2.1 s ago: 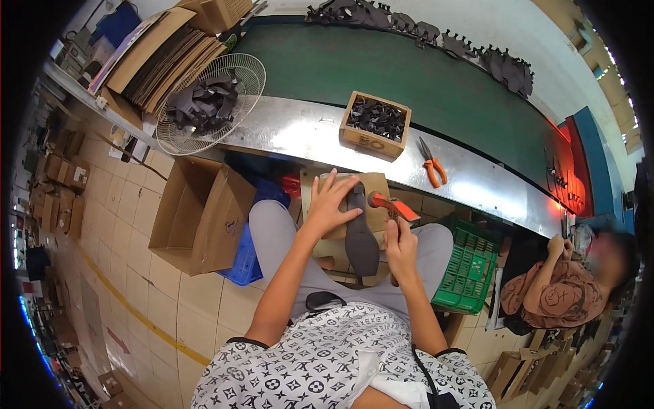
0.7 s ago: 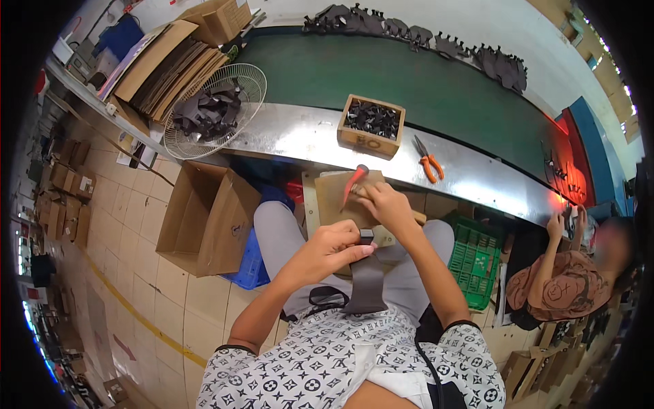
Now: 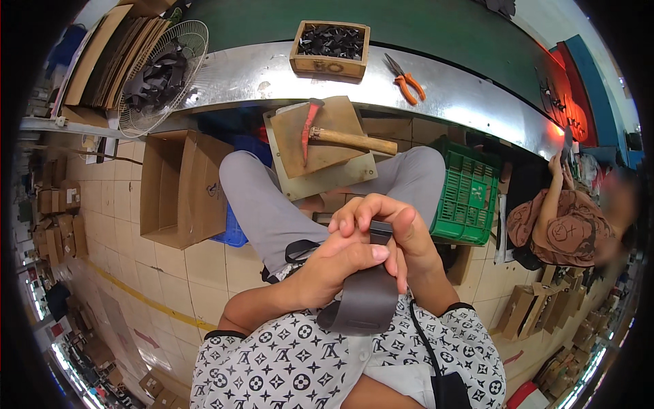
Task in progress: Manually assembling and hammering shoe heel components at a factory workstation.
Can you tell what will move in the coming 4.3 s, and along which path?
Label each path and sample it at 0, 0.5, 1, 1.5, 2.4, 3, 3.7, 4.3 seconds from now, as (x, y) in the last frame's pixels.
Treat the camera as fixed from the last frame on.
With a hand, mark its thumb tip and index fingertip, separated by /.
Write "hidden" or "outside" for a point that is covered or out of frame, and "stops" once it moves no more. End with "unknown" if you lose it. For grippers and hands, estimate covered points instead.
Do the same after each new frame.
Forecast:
dark shoe sole with heel: (368, 288) (391, 301) (406, 303) (404, 296) (392, 288) (398, 288) (398, 291) (391, 296)
left hand: (383, 248)/(392, 276) (408, 267)/(416, 287) (422, 279)/(430, 285) (415, 263)/(421, 260) (400, 257)/(408, 241) (402, 258)/(409, 247) (398, 260)/(415, 239) (389, 264)/(410, 231)
right hand: (410, 215)/(353, 230) (446, 223)/(386, 249) (481, 250)/(413, 258) (462, 229)/(402, 242) (453, 216)/(399, 238) (455, 224)/(409, 239) (407, 255)/(397, 219) (390, 258)/(387, 241)

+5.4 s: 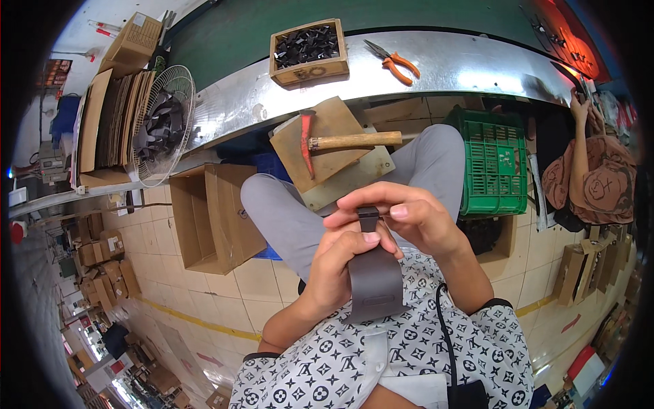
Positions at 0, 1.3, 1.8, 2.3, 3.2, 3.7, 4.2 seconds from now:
dark shoe sole with heel: (375, 276) (380, 321) (380, 348) (376, 309) (337, 208) (146, 148) (146, 148)
dark shoe sole with heel: hidden (515, 59) (515, 59) (515, 59) (515, 59) (521, 60) (427, 31)
left hand: (368, 235)/(388, 249) (379, 298)/(398, 280) (387, 298)/(397, 292) (375, 278)/(398, 268) (258, 176)/(271, 172) (169, 160)/(154, 163) (321, 139)/(286, 113)
right hand: (393, 209)/(342, 199) (420, 259)/(357, 271) (445, 299)/(373, 313) (417, 226)/(357, 247) (385, 187)/(371, 143) (519, 84)/(532, 86) (437, 30)/(439, 32)

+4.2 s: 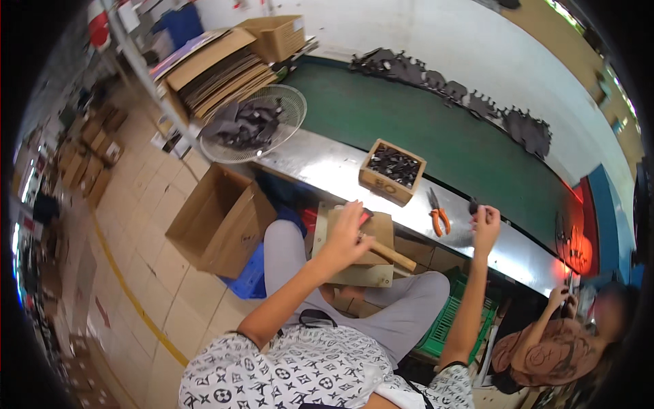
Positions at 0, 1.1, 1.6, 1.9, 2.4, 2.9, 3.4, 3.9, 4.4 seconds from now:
red-headed hammer with wooden handle: (376, 245) (416, 234) (420, 245) (447, 328) (477, 318) (458, 312) (438, 299) (460, 323) (462, 276)
dark shoe sole with heel: (475, 208) (348, 241) (360, 248) stops
left hand: (370, 236)/(362, 203) (342, 218)/(337, 212) (365, 221)/(353, 201) (362, 208)/(355, 185) (377, 176)/(374, 169) (382, 170)/(383, 170) (383, 172)/(385, 170) (385, 165)/(384, 163) (403, 254)/(404, 242)
right hand: (481, 208)/(480, 209) (401, 240)/(405, 236) (410, 258)/(411, 256) (431, 325)/(429, 326) (464, 308)/(459, 310) (439, 304)/(438, 310) (417, 294)/(414, 296) (441, 308)/(440, 297) (428, 264)/(428, 248)

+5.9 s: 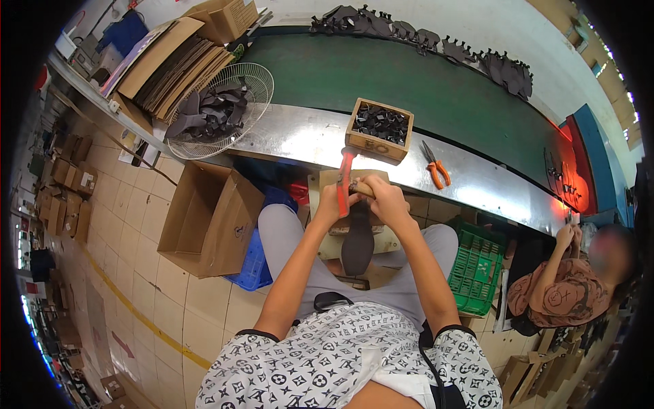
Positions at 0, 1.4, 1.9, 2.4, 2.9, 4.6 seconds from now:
red-headed hammer with wooden handle: (356, 186) (424, 227) (383, 207) (370, 197) (370, 217) (370, 217)
dark shoe sole with heel: (359, 237) (358, 232) (361, 240) (371, 293) (376, 340) (384, 364)
small black heel tip: hidden (357, 189) (367, 214) (379, 249) (390, 290) (404, 325)
left hand: (360, 195)/(358, 182) (358, 213)/(338, 165) (356, 215)/(354, 187) (373, 266)/(374, 260) (389, 308)/(398, 319) (400, 339)/(404, 353)
right hand: (367, 194)/(365, 184) (391, 223)/(394, 208) (378, 218)/(381, 209) (379, 210)/(380, 193) (395, 285)/(364, 286) (429, 316)/(385, 326)

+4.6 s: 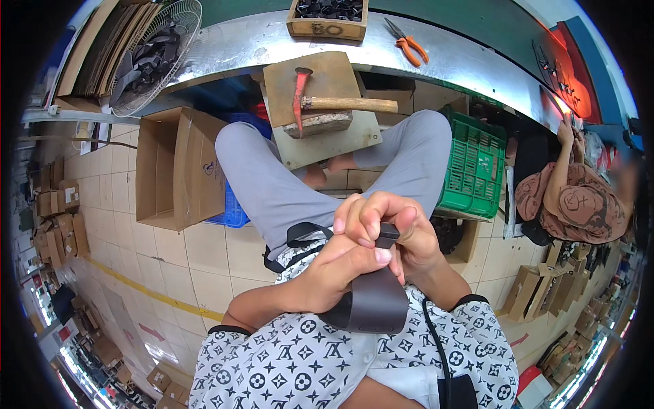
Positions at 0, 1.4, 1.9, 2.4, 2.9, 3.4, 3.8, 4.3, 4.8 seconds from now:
dark shoe sole with heel: (376, 290) (344, 213) (366, 254) (381, 260) (378, 292) (490, 185) (477, 176) stops
dark shoe sole with heel: hidden (498, 70) (498, 70) (498, 70) (498, 70) (498, 70) (498, 70) (432, 39) (218, 112)
small black heel tip: (387, 232) (328, 125) (352, 169) (364, 178) (382, 213) hidden hidden hidden hidden
left hand: (386, 255)/(397, 274) (333, 144)/(356, 164) (352, 204)/(369, 188) (364, 218)/(374, 188) (380, 250)/(398, 247) (467, 159)/(449, 83) (408, 153)/(398, 113) (381, 114)/(344, 55) (226, 110)/(198, 101)
right hand: (423, 214)/(360, 236) (391, 123)/(339, 102) (373, 181)/(315, 133) (376, 181)/(338, 158) (459, 160)/(364, 144) (508, 182)/(499, 171) (505, 155)/(508, 157) (452, 41)/(448, 46) (343, 122)/(354, 81)

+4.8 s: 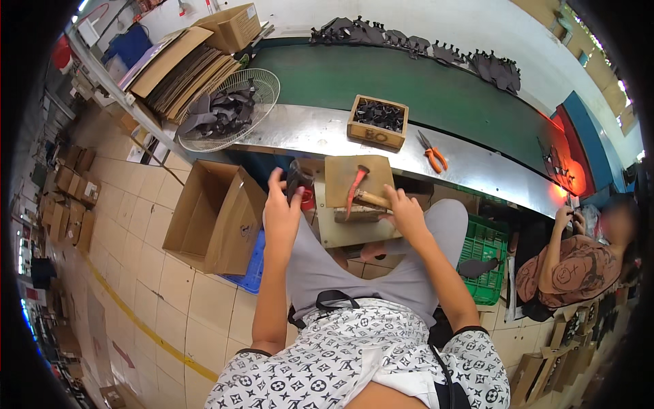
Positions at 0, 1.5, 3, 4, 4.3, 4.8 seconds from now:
red-headed hammer with wooden handle: (372, 198) (446, 225) (384, 152) (381, 173) (382, 178) (376, 184)
dark shoe sole with heel: (295, 181) (362, 211) (369, 217) stops
small black heel tip: hidden (382, 121) (366, 170) (359, 172) (359, 172) hidden
left hand: (301, 182)/(279, 167) (382, 120)/(377, 118) (368, 176)/(363, 169) (368, 177)/(368, 169) (367, 177)/(367, 172) (370, 193)/(345, 144)
right hand: (378, 214)/(392, 182) (430, 224)/(427, 228) (372, 166)/(373, 164) (383, 185)/(385, 174) (383, 190)/(386, 178) (379, 196)/(381, 190)

